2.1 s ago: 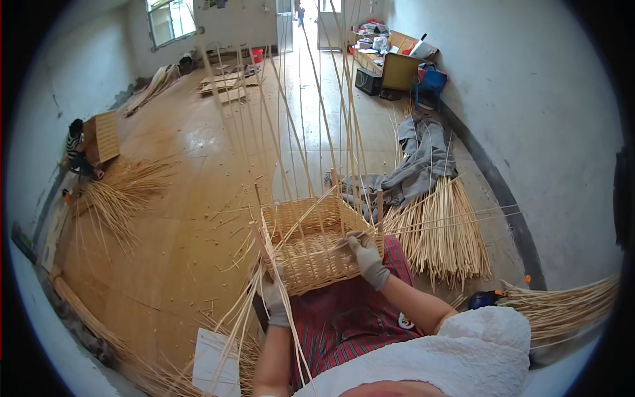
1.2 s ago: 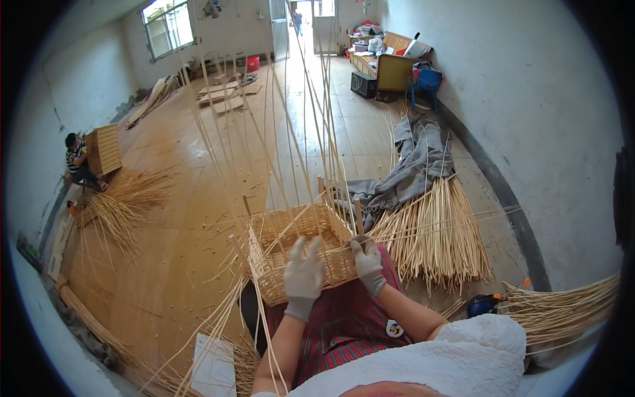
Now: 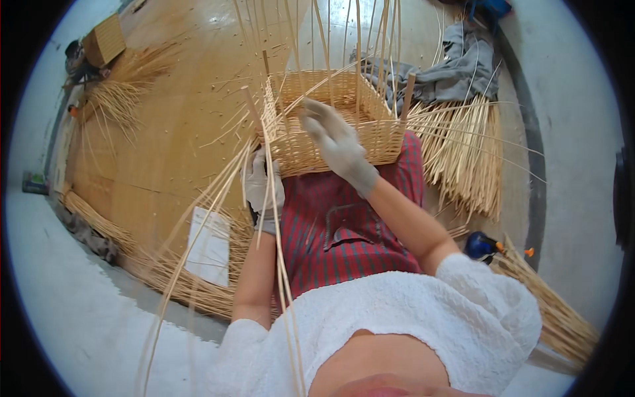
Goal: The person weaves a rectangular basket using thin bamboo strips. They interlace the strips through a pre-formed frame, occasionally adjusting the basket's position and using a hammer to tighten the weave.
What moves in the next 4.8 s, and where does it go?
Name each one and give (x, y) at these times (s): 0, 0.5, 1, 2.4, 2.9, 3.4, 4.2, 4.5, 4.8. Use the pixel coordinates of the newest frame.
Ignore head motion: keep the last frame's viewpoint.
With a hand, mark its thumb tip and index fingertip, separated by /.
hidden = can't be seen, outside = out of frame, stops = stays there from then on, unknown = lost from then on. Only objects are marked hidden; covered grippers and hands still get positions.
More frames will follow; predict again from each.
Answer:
left hand: (280, 162)/(268, 147) (272, 166)/(255, 141) (278, 159)/(263, 145) (361, 141)/(376, 114) (406, 144)/(394, 116) (389, 68)/(391, 62) (257, 170)/(252, 161) (269, 151)/(265, 129) (282, 144)/(271, 125)
right hand: (307, 124)/(315, 101) (263, 82)/(292, 74) (312, 116)/(309, 101) (404, 111)/(409, 86) (421, 137)/(414, 123) (383, 114)/(395, 109) (262, 215)/(258, 205) (271, 218)/(272, 206) (361, 123)/(359, 125)

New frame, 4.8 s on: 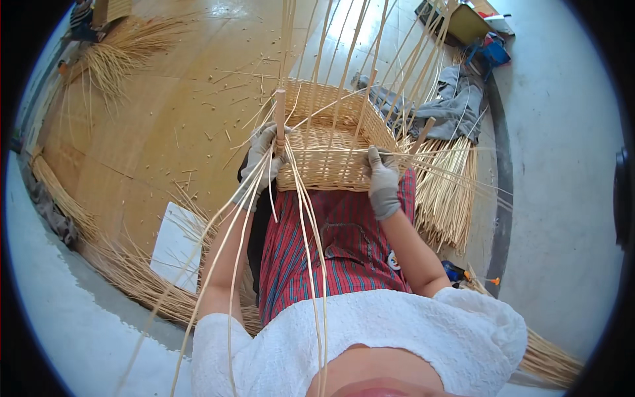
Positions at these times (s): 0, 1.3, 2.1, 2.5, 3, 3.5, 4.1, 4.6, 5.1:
left hand: (290, 152)/(284, 131) (355, 152)/(367, 125) (281, 153)/(266, 146) (271, 163)/(266, 158) (304, 168)/(313, 132) (339, 165)/(360, 137) (381, 172)/(392, 151) (270, 159)/(266, 161) (287, 155)/(286, 132)
right hand: (372, 149)/(369, 150) (398, 148)/(405, 134) (325, 160)/(324, 143) (299, 217)/(288, 200) (333, 95)/(337, 70) (380, 109)/(392, 80) (415, 136)/(435, 119) (309, 196)/(305, 180) (339, 179)/(337, 172)

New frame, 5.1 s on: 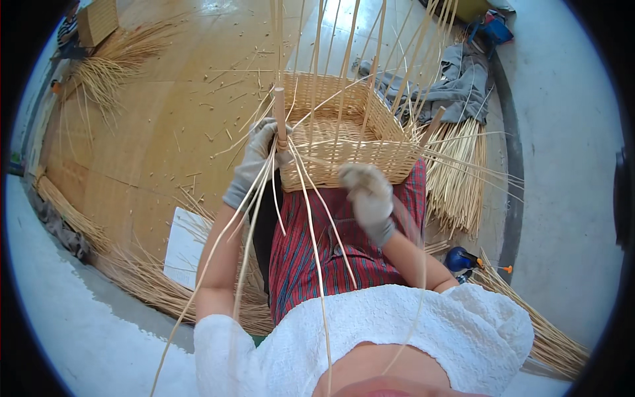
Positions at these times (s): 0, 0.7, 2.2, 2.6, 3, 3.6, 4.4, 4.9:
rectangular woven bamboo basket: (342, 133) (339, 136) (346, 137) (357, 137) (342, 136) (348, 137) (342, 134) (348, 137)
left hand: (290, 156)/(288, 131) (283, 148)/(265, 140) (382, 130)/(372, 134) (338, 163)/(335, 152) (277, 171)/(269, 146) (295, 164)/(277, 145) (334, 150)/(337, 119) (376, 157)/(396, 134)
right hand: (346, 178)/(344, 171) (381, 136)/(377, 129) (437, 121)/(450, 103) (362, 154)/(354, 140) (281, 85)/(312, 85) (343, 129)/(337, 120) (384, 139)/(394, 119) (432, 148)/(435, 140)

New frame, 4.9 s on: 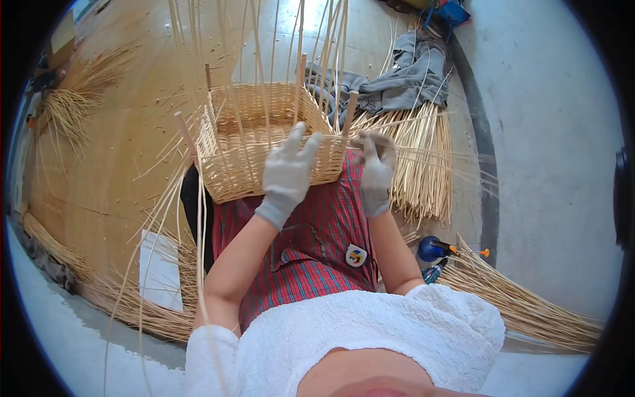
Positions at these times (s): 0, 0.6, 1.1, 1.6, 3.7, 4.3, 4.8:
left hand: (303, 156)/(317, 129) (225, 174)/(219, 169) (345, 147)/(346, 111) (346, 151)/(347, 115) (224, 167)/(219, 161) (283, 149)/(288, 120) (290, 160)/(295, 140)
right hand: (362, 137)/(364, 128) (368, 134)/(374, 116) (380, 127)/(378, 123) (364, 177)/(371, 176) (317, 150)/(316, 145) (330, 130)/(334, 113) (352, 151)/(349, 137)

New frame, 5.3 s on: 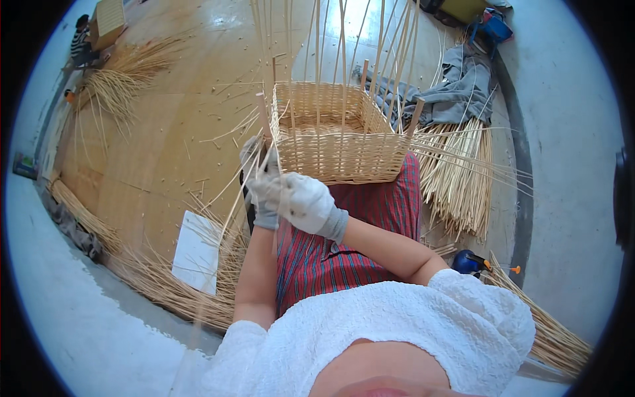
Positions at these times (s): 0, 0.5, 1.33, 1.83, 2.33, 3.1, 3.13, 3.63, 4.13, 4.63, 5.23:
left hand: (271, 148)/(261, 140) (301, 165)/(300, 160) (311, 158)/(315, 128) (370, 161)/(383, 127) (321, 160)/(314, 150) (274, 169)/(271, 167) (274, 174)/(272, 171) (286, 146)/(282, 131) (282, 136)/(278, 130) (295, 155)/(284, 146) (330, 156)/(335, 132)
right hand: (278, 203)/(267, 194) (353, 145)/(346, 141) (381, 131)/(381, 121) (427, 139)/(430, 131) (389, 158)/(387, 149) (279, 207)/(275, 193) (277, 207)/(273, 195) (338, 144)/(333, 135) (294, 90)/(286, 74) (374, 134)/(373, 130) (391, 172)/(390, 151)

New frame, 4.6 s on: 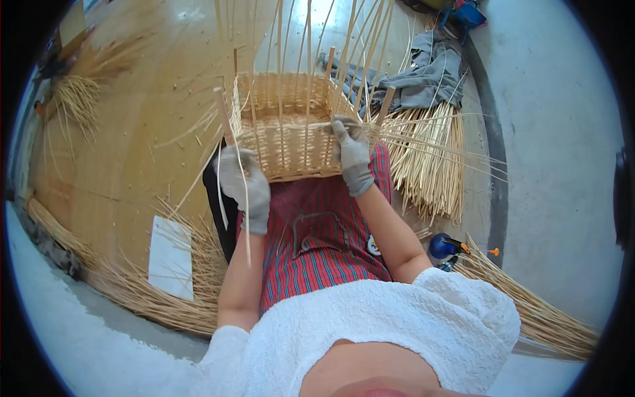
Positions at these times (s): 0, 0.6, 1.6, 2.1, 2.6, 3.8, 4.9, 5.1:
rectangular woven bamboo basket: (295, 127) (296, 130) (297, 128) (294, 126) (292, 126) (292, 126) (308, 137) (301, 136)
left hand: (253, 154)/(240, 145) (290, 151)/(293, 125) (229, 139)/(226, 140) (245, 153)/(233, 144) (268, 154)/(269, 123) (241, 137)/(237, 127) (195, 84)/(203, 75) (215, 94)/(222, 98)
right hand: (335, 124)/(334, 119) (356, 161)/(353, 140) (235, 98)/(242, 83) (303, 124)/(296, 119) (313, 121)/(305, 101) (266, 101)/(263, 81) (391, 81)/(391, 78) (367, 70)/(355, 83)

